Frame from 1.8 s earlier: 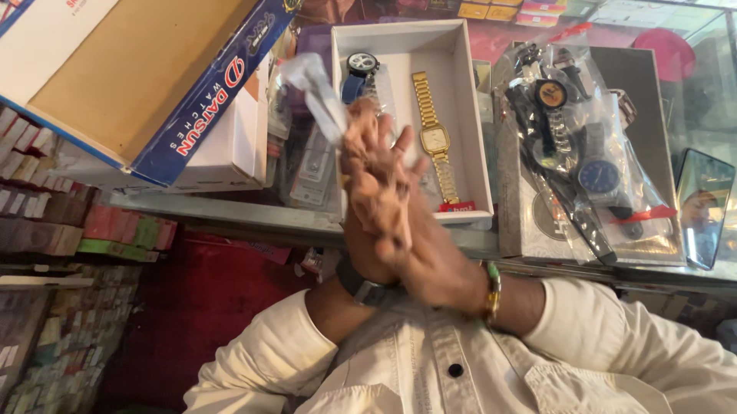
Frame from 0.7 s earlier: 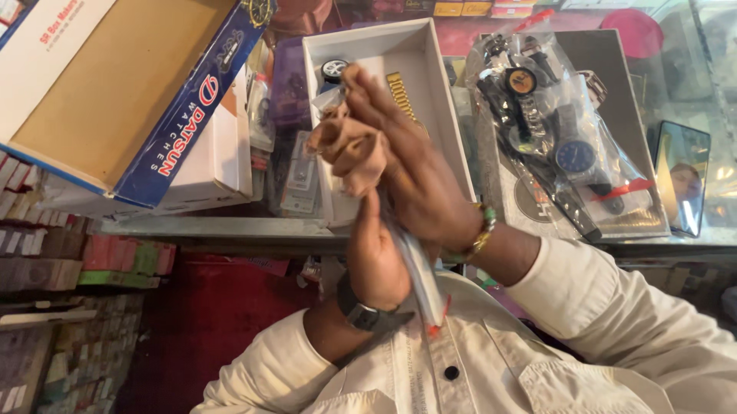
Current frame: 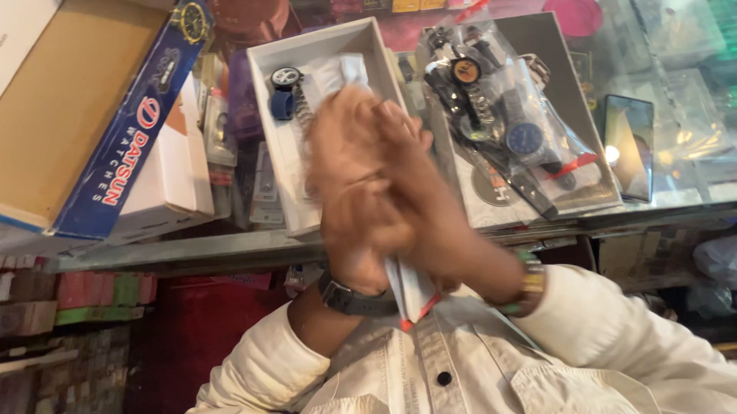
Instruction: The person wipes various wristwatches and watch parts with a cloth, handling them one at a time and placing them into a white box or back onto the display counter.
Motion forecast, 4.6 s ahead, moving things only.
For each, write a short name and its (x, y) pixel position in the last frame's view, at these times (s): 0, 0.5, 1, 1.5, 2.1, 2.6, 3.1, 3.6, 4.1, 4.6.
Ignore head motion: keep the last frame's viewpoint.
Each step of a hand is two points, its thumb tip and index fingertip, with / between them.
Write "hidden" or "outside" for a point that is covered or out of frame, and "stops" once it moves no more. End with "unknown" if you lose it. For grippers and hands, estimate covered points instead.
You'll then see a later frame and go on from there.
tan wiping cloth: (351, 161) (356, 194) (444, 227) (545, 220) (502, 224) (483, 271) (482, 266) (481, 262) (485, 257) (476, 230)
dark leather-strap watch in plastic sleeve: (374, 195) (371, 195) (382, 112) (464, 92) (467, 80) stops
left hand: (322, 169)/(385, 140) (363, 178)/(354, 134) (408, 117)/(338, 73) (480, 109)/(483, 59) (470, 255)/(463, 257) (474, 268)/(488, 264) (480, 251)/(481, 264) (479, 248)/(483, 261) (483, 247)/(479, 265) (467, 231)/(477, 224)
right hand: (384, 192)/(362, 139) (370, 200)/(365, 136) (467, 230)/(463, 218) (558, 204)/(558, 185) (571, 216)/(564, 196) (593, 182)/(656, 164) (599, 190)/(647, 177) (609, 196)/(641, 187) (612, 192)/(643, 188) (623, 212)/(701, 182)

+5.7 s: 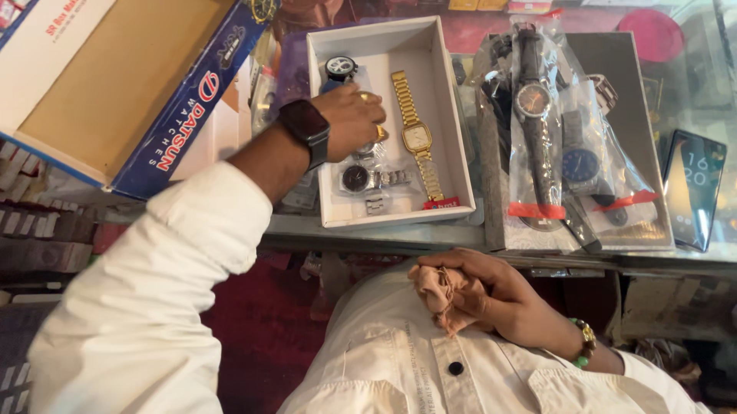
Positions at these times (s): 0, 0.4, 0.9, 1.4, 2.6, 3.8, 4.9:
tan wiping cloth: (447, 294) (457, 294) (511, 213) (403, 156) (362, 121) (340, 192) (333, 193)
white-dial silver watch in plastic sleeve: (364, 147) (372, 121) (395, 64) hidden hidden (348, 132) (343, 134)
left hand: (359, 139)/(374, 141) (372, 133)/(372, 117) (397, 71)/(400, 51) (360, 117)/(396, 93) (315, 94)/(377, 85) (278, 169)/(346, 127) (272, 156)/(311, 113)
right hand: (454, 296)/(426, 264) (461, 294)/(434, 263) (556, 191)/(539, 173) (380, 54)/(379, 11) (370, 100)/(363, 73) (359, 207)/(336, 151) (343, 230)/(334, 161)

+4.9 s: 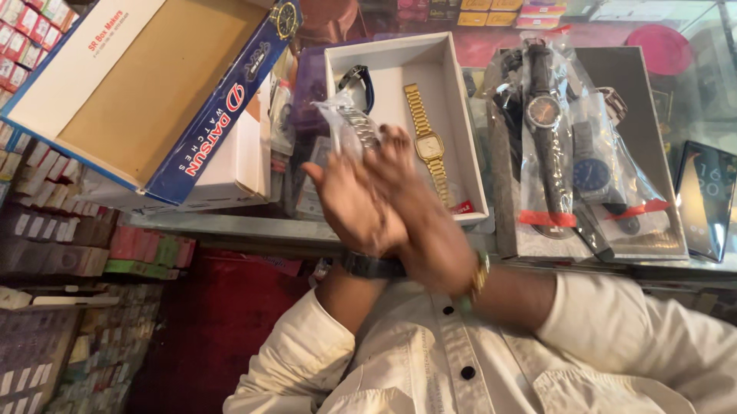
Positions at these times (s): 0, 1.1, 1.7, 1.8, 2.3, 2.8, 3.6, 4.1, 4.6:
tan wiping cloth: (363, 201) (405, 243) (647, 167) (636, 162) (541, 274) (519, 288) (358, 231) (365, 314) (352, 255)
white-dial silver watch in plastic sleeve: (368, 144) (376, 140) (598, 121) (586, 132) (578, 134) stops
gold watch with red tag: (430, 147) (430, 147) (430, 147) (430, 147) (430, 147) (425, 144) (322, 195) (305, 228) (322, 228)
left hand: (298, 163)/(339, 123) (335, 126)/(332, 88) (575, 77)/(573, 38) (555, 80)/(548, 39) (431, 148)/(419, 140) (408, 153)/(419, 142) (323, 197)/(388, 162) (240, 202)/(334, 142) (274, 208)/(370, 166)
right hand: (370, 238)/(366, 171) (432, 261)/(419, 198) (623, 179)/(631, 150) (609, 170)/(614, 141) (537, 289)/(523, 244) (515, 306)/(506, 273) (358, 212)/(349, 145) (394, 292)/(369, 262) (380, 269)/(356, 247)

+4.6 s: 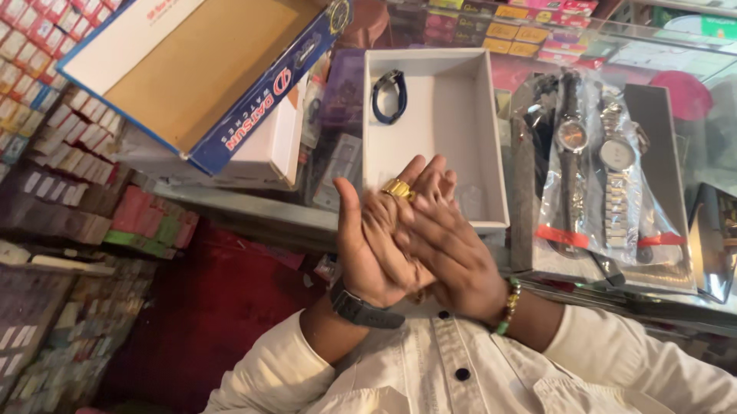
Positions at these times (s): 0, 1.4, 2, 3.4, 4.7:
tan wiping cloth: (395, 236) (412, 270) (414, 257) (494, 274) (594, 274)
gold watch with red tag: (401, 192) (389, 191) (405, 195) (477, 180) (580, 159)
left hand: (330, 179)/(426, 153) (297, 166)/(384, 120) (309, 173)/(396, 126) (401, 145)/(457, 106) (618, 60)/(609, 87)
right hand: (419, 254)/(402, 228) (455, 294)/(430, 279) (436, 256)/(417, 235) (490, 283)/(497, 267) (612, 219)/(586, 211)

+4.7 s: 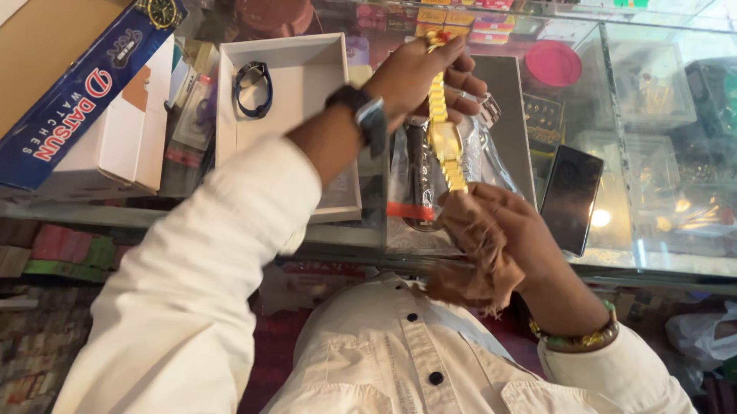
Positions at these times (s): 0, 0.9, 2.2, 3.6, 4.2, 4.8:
tan wiping cloth: (474, 253) (504, 284) (262, 184) (255, 248) (268, 246) (311, 239)
gold watch with red tag: (446, 140) (445, 121) stops
blue-dial silver watch in plastic sleeve: hidden hidden (249, 169) (270, 197) (268, 199) (307, 193)
left hand: (456, 38)/(463, 65) (447, 37)/(435, 4) (268, 206)/(307, 170) (238, 218)/(302, 187) (199, 220)/(280, 184) (235, 200)/(334, 180)
right hand: (482, 197)/(462, 191) (499, 239)/(474, 233) (260, 194)/(249, 151) (288, 265)/(262, 243) (307, 270)/(272, 268) (347, 272)/(315, 256)

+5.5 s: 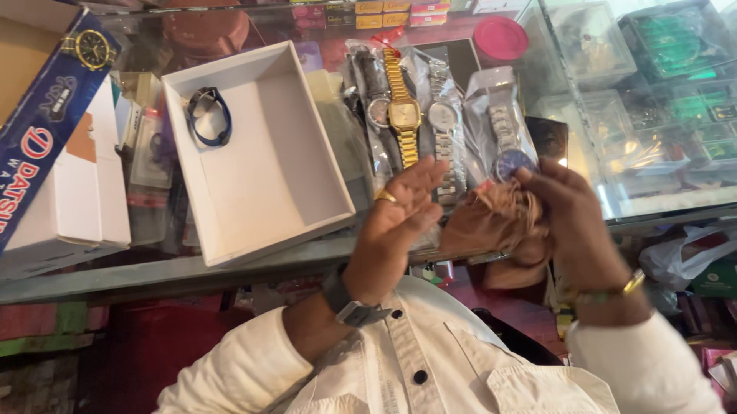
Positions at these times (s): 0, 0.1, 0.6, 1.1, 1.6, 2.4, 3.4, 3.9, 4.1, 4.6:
tan wiping cloth: (497, 230) (512, 219) (527, 258) (435, 271) (274, 208) (234, 238) (270, 174) (320, 282) (360, 267) (501, 178)
blue-dial silver watch in plastic sleeve: (511, 166) (504, 161) (486, 175) (486, 175) (486, 175) (486, 175) (486, 175) (486, 175) (486, 175) hidden
blue-strap watch: (208, 116) (208, 116) (202, 117) (236, 87) (253, 132) (284, 217) (271, 237) (246, 242) (335, 220) (457, 153)
left hand: (434, 209)/(431, 159) (425, 216)/(438, 182) (230, 120)/(224, 116) (208, 83)/(210, 62) (322, 232)/(303, 199) (207, 226)/(225, 204) (218, 219)/(237, 204) (179, 236)/(197, 219) (289, 228)/(292, 202) (415, 235)/(415, 191)
right hand: (526, 171)/(514, 168) (521, 159)/(508, 165) (536, 196)/(530, 201) (450, 230)/(436, 226) (301, 219)/(296, 207) (307, 273)/(271, 264) (320, 266)/(293, 240) (353, 280)/(317, 244) (345, 278)/(345, 235) (485, 121)/(481, 120)

